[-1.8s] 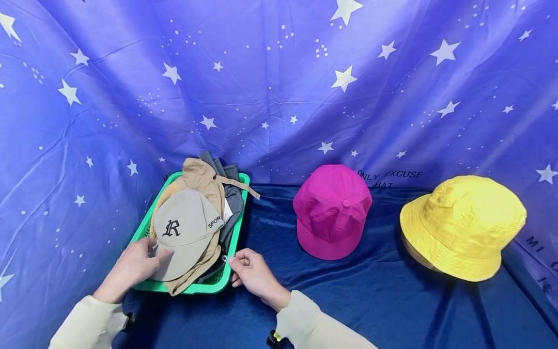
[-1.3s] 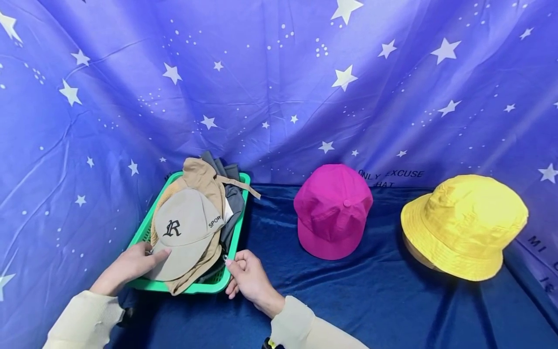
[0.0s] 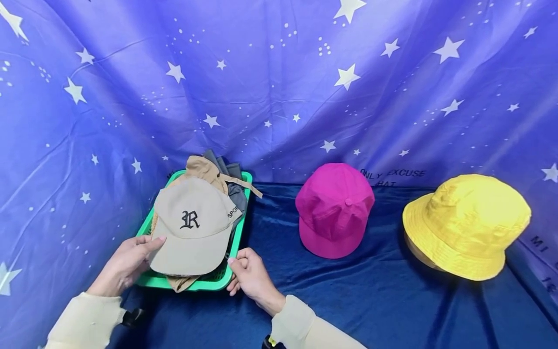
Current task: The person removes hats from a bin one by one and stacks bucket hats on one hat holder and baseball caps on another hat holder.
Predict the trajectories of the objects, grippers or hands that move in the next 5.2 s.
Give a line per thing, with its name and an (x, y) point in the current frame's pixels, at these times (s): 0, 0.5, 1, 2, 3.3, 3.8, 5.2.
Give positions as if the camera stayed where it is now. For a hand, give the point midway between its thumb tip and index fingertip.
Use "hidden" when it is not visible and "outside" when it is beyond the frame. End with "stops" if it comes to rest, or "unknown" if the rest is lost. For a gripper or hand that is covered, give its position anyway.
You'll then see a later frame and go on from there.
beige baseball cap with black R logo: (193, 224) (203, 221) (215, 218) (260, 246) (338, 200) (351, 196) (332, 210)
right hand: (235, 261) (236, 261) (249, 255) (310, 228) (395, 170) (394, 168) (377, 198)

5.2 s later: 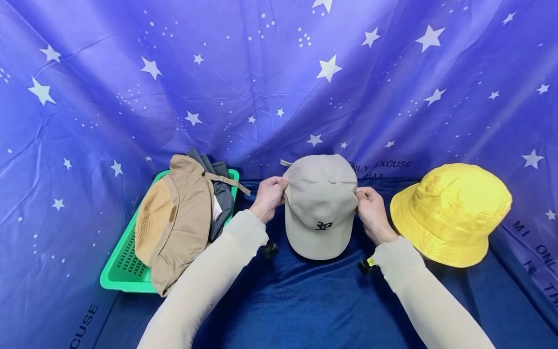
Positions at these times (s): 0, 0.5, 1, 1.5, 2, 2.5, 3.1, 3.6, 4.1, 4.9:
left hand: (297, 181) (295, 191) (295, 220) (298, 225) (299, 225) (300, 225) (305, 228) (296, 228) (290, 247) (247, 256)
right hand: (364, 192) (364, 197) (357, 219) (357, 224) (358, 222) (359, 223) (361, 221) (364, 228) (338, 239) (288, 252)

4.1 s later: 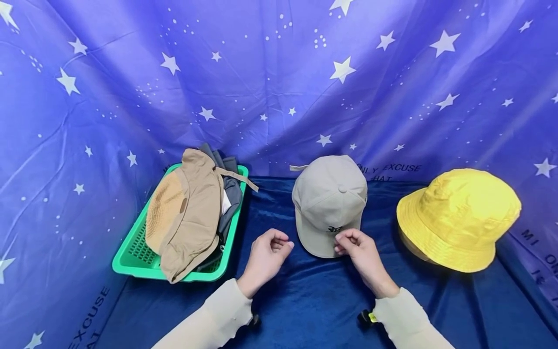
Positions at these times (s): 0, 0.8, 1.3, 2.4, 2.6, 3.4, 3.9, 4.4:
tan bucket hat with straw crown: (186, 211) (186, 211) (186, 211) (185, 209) (186, 208) (182, 203) (185, 210) (193, 221)
left hand: (297, 243) (255, 250) (229, 244) (214, 248) (211, 247) (198, 239) (201, 244) (225, 260)
right hand: (344, 238) (295, 248) (264, 259) (231, 259) (231, 259) (231, 259) (237, 229) (234, 227)

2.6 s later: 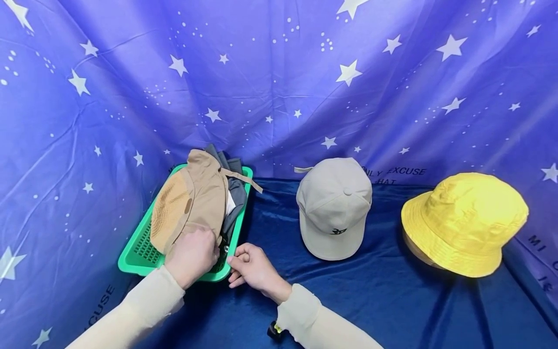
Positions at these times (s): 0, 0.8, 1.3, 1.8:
tan bucket hat with straw crown: (191, 208) (187, 203) (191, 210) (198, 221)
left hand: (216, 247) (203, 239) (207, 244) (230, 260)
right hand: (235, 260) (235, 259) (241, 229) (238, 227)

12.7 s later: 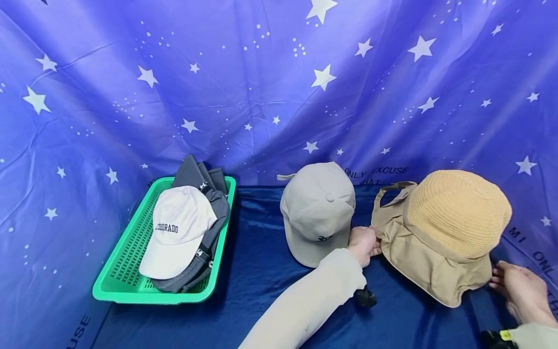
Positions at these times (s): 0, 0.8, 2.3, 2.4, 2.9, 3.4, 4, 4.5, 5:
left hand: (387, 232) (384, 249) (305, 258) (295, 257) (246, 250) (210, 243) (181, 233) (165, 244) (156, 253)
right hand: (507, 265) (501, 269) (350, 263) (342, 262) (314, 260) (286, 253) (258, 252) (239, 252) (224, 256)

